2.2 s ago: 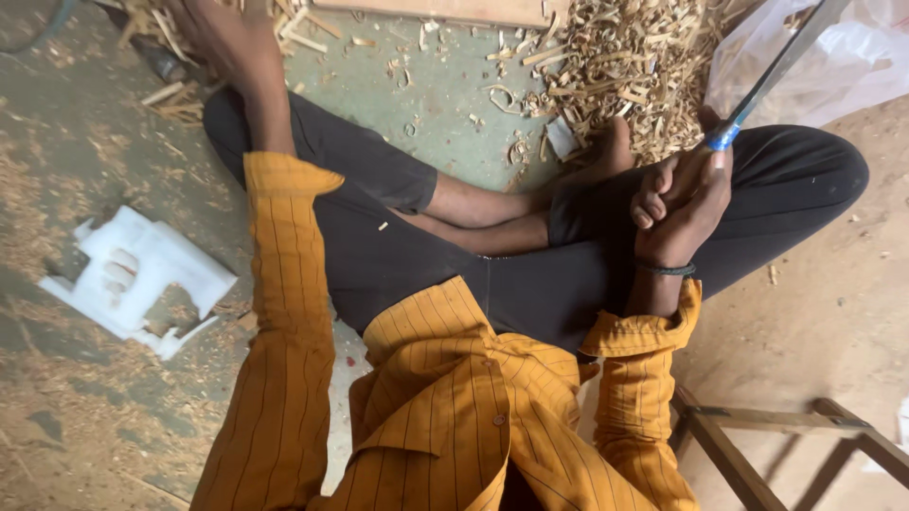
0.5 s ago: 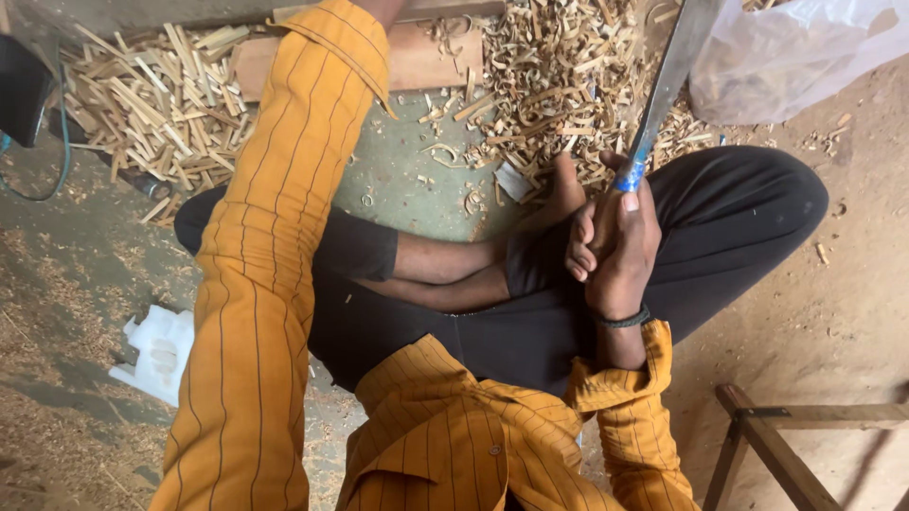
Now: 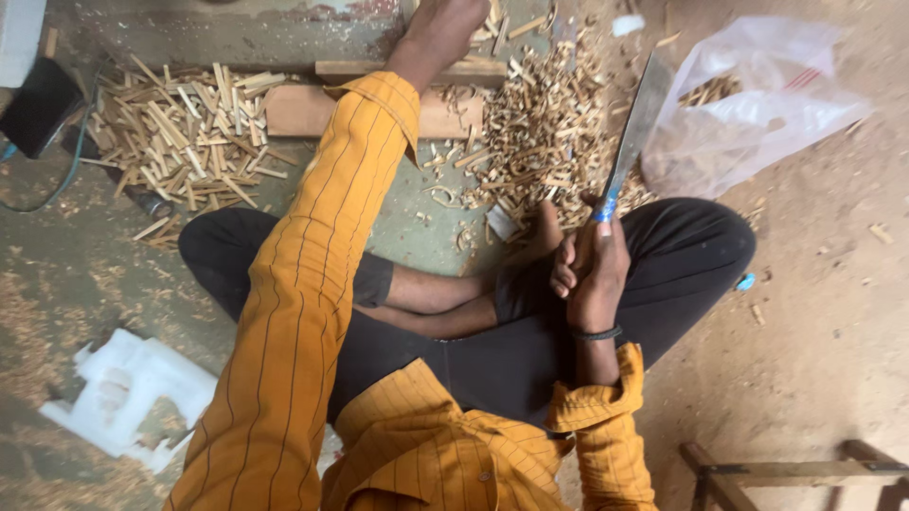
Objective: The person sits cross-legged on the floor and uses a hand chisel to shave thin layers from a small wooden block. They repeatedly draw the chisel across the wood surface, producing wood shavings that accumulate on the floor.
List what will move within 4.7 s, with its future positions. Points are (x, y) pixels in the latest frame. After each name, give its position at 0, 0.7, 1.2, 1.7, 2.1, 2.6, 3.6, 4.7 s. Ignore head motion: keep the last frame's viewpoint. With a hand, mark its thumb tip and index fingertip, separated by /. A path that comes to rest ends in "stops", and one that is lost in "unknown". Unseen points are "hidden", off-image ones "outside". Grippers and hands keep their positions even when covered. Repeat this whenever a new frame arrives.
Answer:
wide-blade chisel with blue band and wooden handle: (618, 177) (615, 166) (622, 164) (605, 169) (520, 189) (422, 191) (411, 189) (416, 182)
small thin wooden strip: hidden (391, 109) (389, 136) (390, 123) (391, 113) (391, 113) hidden hidden
right hand: (608, 222)/(586, 196) (608, 216)/(588, 187) (618, 207)/(589, 199) (597, 214)/(583, 185) (507, 233)/(521, 199) (426, 243)/(433, 201) (410, 243)/(417, 207) (420, 234)/(432, 194)

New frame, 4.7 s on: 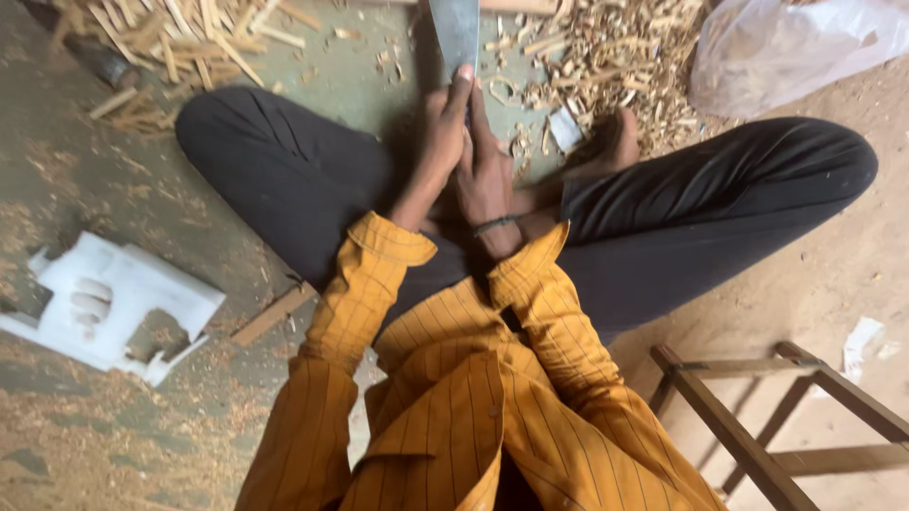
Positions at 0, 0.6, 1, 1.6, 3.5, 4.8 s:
wide-blade chisel with blue band and wooden handle: (460, 64) (472, 24) (469, 50) (522, 67) (602, 104) (601, 108)
left hand: (464, 69)/(472, 111) (479, 30)/(484, 77) (475, 58)/(472, 108) (453, 16)/(470, 48) outside unknown
right hand: (462, 132)/(482, 82) (468, 101)/(492, 47) (466, 128)/(489, 73) (514, 118)/(539, 72) (587, 160)/(610, 115) (587, 161)/(609, 119)

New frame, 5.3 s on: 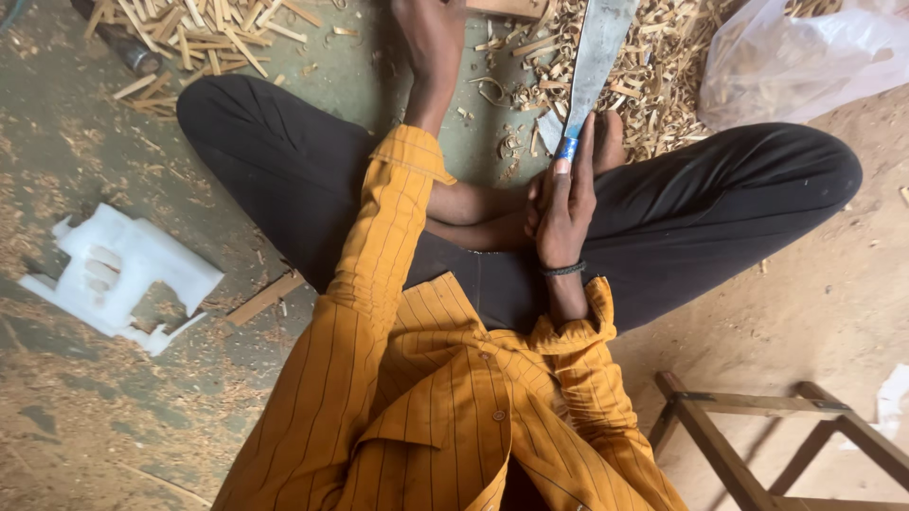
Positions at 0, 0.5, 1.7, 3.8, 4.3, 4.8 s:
wide-blade chisel with blue band and wooden handle: (579, 108) (517, 102) (464, 54) (857, 181) (867, 157) (875, 148)
right hand: (564, 162)/(592, 119) (510, 152)/(538, 107) (468, 146)/(475, 140) (776, 214)/(809, 172) (785, 196)/(819, 153) (793, 190)/(830, 148)

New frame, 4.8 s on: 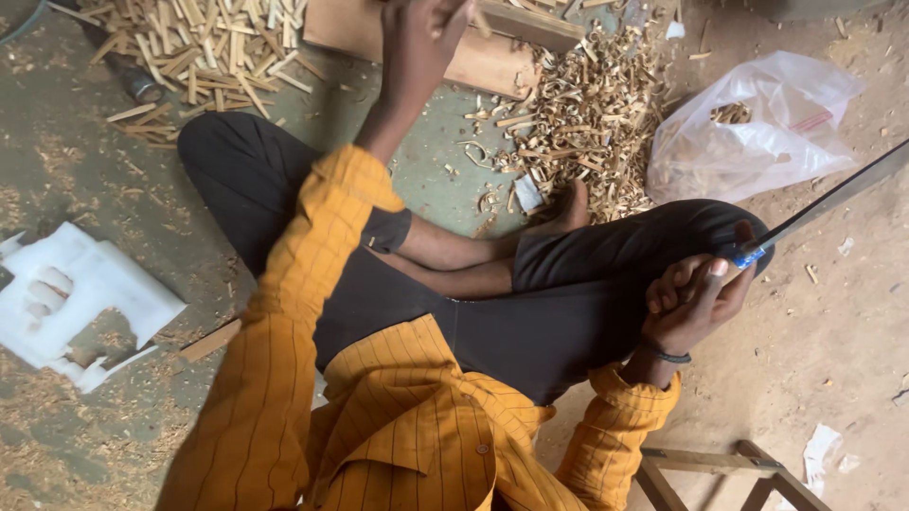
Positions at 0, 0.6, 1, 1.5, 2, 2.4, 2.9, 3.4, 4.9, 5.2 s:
wide-blade chisel with blue band and wooden handle: (781, 231) (756, 221) (457, 147) (450, 150) (460, 106) (462, 148) (450, 141) (473, 107) (610, 173) (604, 178)
small thin wooden strip: (480, 20) (443, 38) (431, 55) (431, 55) hidden hidden hidden hidden (575, 221) (550, 224)
left hand: (468, 6)/outside (455, 63)/(456, 46) (462, 151)/(476, 169) (454, 165)/(470, 181) (467, 115)/(469, 138) (462, 154)/(475, 170) (454, 151)/(460, 172) (466, 105)/(468, 139) (534, 212)/(534, 204) (508, 214)/(513, 199)
right hand: (723, 260)/(749, 229) (688, 246)/(724, 214) (452, 200)/(471, 158) (445, 201)/(458, 157) (450, 171)/(473, 125) (452, 211)/(475, 173) (440, 197)/(463, 159) (461, 158)/(482, 125) (554, 200)/(577, 186) (558, 195)/(575, 184)

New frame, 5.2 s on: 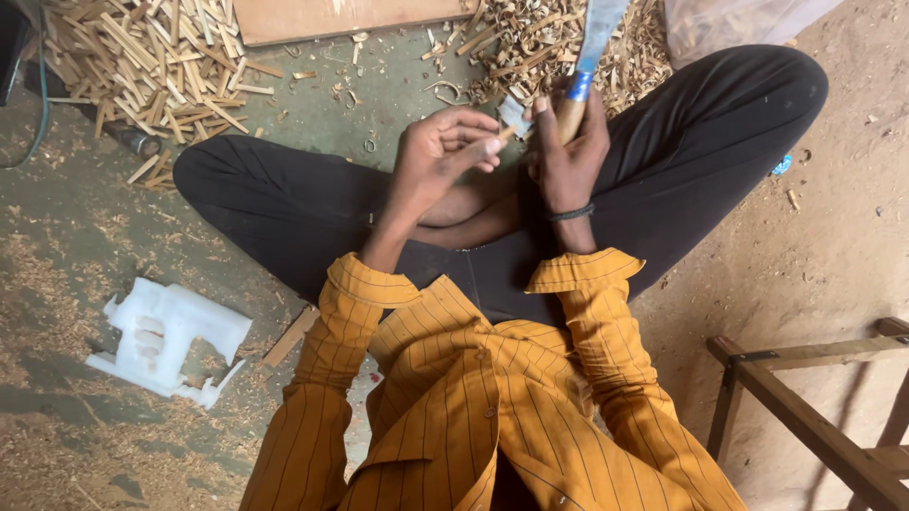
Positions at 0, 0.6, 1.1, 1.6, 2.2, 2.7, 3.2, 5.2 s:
wide-blade chisel with blue band and wooden handle: (588, 60) (568, 41) (449, 92) (422, 98) (425, 57) (425, 90) (432, 79) (459, 98)
small thin wooden strip: (507, 133) outside hidden hidden hidden hidden hidden hidden
left hand: (491, 141)/(493, 122) outside (388, 41)/(413, 57) (430, 109)/(456, 116) (427, 64)/(448, 87) (432, 97)/(456, 116) (436, 84)/(455, 116) unknown
right hand: (540, 99)/(558, 79) (531, 102)/(539, 86) (453, 160)/(466, 101) (435, 155)/(433, 103) (440, 128)/(454, 80) (437, 151)/(436, 96) (440, 136)/(452, 86) (463, 143)/(479, 89)

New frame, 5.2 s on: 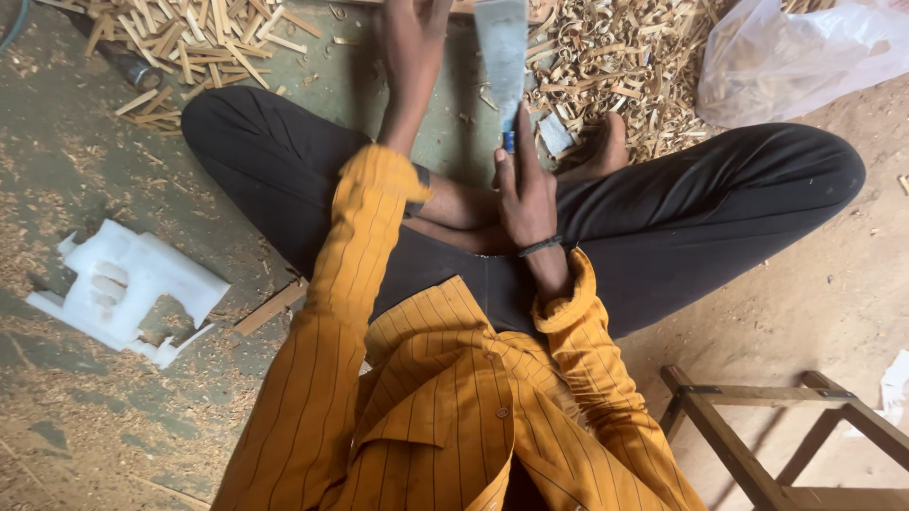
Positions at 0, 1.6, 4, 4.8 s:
wide-blade chisel with blue band and wooden handle: (507, 105) (505, 105) (719, 94) (731, 80)
right hand: (501, 151)/(529, 101) (500, 150)/(525, 101) (699, 142)/(725, 98) (703, 131)/(735, 88)

